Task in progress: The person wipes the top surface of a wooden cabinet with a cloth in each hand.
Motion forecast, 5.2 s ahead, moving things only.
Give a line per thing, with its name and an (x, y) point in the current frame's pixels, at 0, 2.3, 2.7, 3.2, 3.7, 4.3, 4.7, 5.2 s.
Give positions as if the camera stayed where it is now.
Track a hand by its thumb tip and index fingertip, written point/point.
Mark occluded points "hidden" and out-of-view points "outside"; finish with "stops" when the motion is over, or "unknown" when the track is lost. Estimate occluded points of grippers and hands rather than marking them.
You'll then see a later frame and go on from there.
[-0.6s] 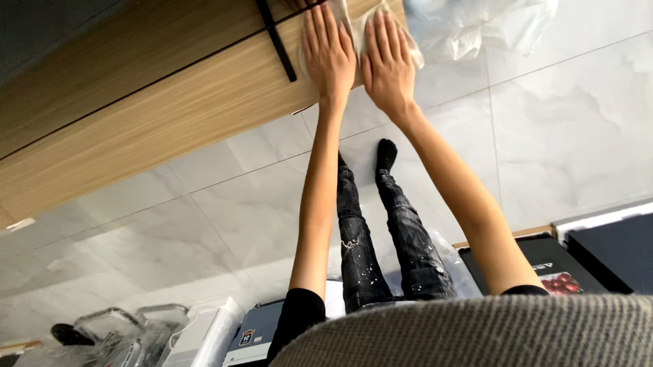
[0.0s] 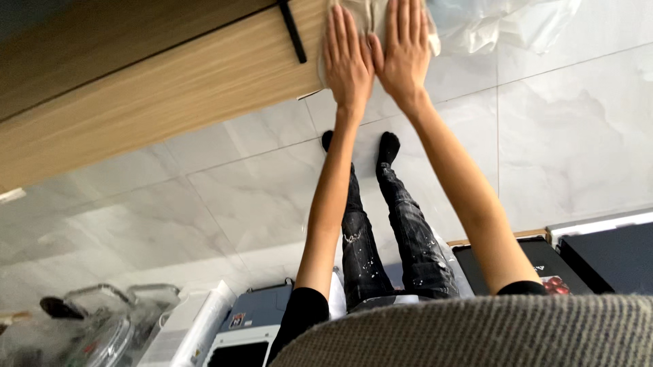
beige fabric glove used as a cloth: (347, 34) (235, 74) (248, 75) (313, 81) (353, 79) (255, 111) (223, 120) (135, 141)
beige fabric glove used as a cloth: (405, 23) (301, 68) (308, 60) (391, 64) (374, 74) (351, 88) (285, 103) (207, 118)
left hand: (363, 35)/(344, 9) (246, 63)/(224, 44) (261, 62)/(239, 43) (321, 94)/(312, 72) (357, 94)/(353, 77) (276, 121)/(250, 112) (246, 140)/(217, 121) (156, 154)/(127, 138)
right hand: (374, 31)/outside (273, 68)/(280, 45) (284, 71)/(285, 41) (393, 73)/(399, 50) (389, 82)/(389, 71) (336, 115)/(327, 91) (286, 117)/(263, 105) (204, 148)/(185, 117)

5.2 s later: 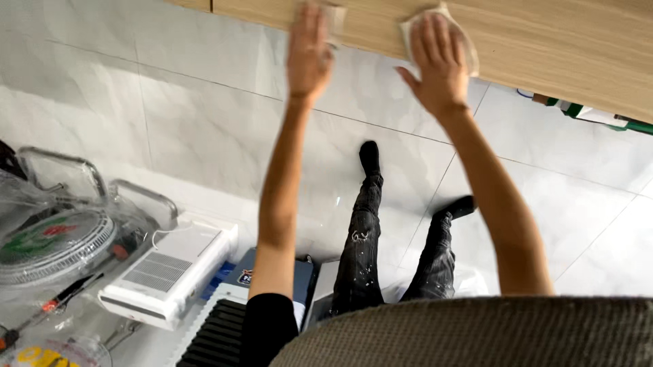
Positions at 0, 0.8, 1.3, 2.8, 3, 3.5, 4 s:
beige fabric glove used as a cloth: (321, 24) (441, 44) (461, 84) outside outside outside outside
beige fabric glove used as a cloth: (440, 39) (548, 67) (541, 140) outside outside outside outside
left hand: (326, 52)/(320, 16) (450, 70)/(446, 38) (435, 80)/(451, 64) outside outside outside outside
right hand: (399, 72)/(417, 25) (503, 81)/(540, 49) (553, 149)/(558, 128) outside outside outside outside

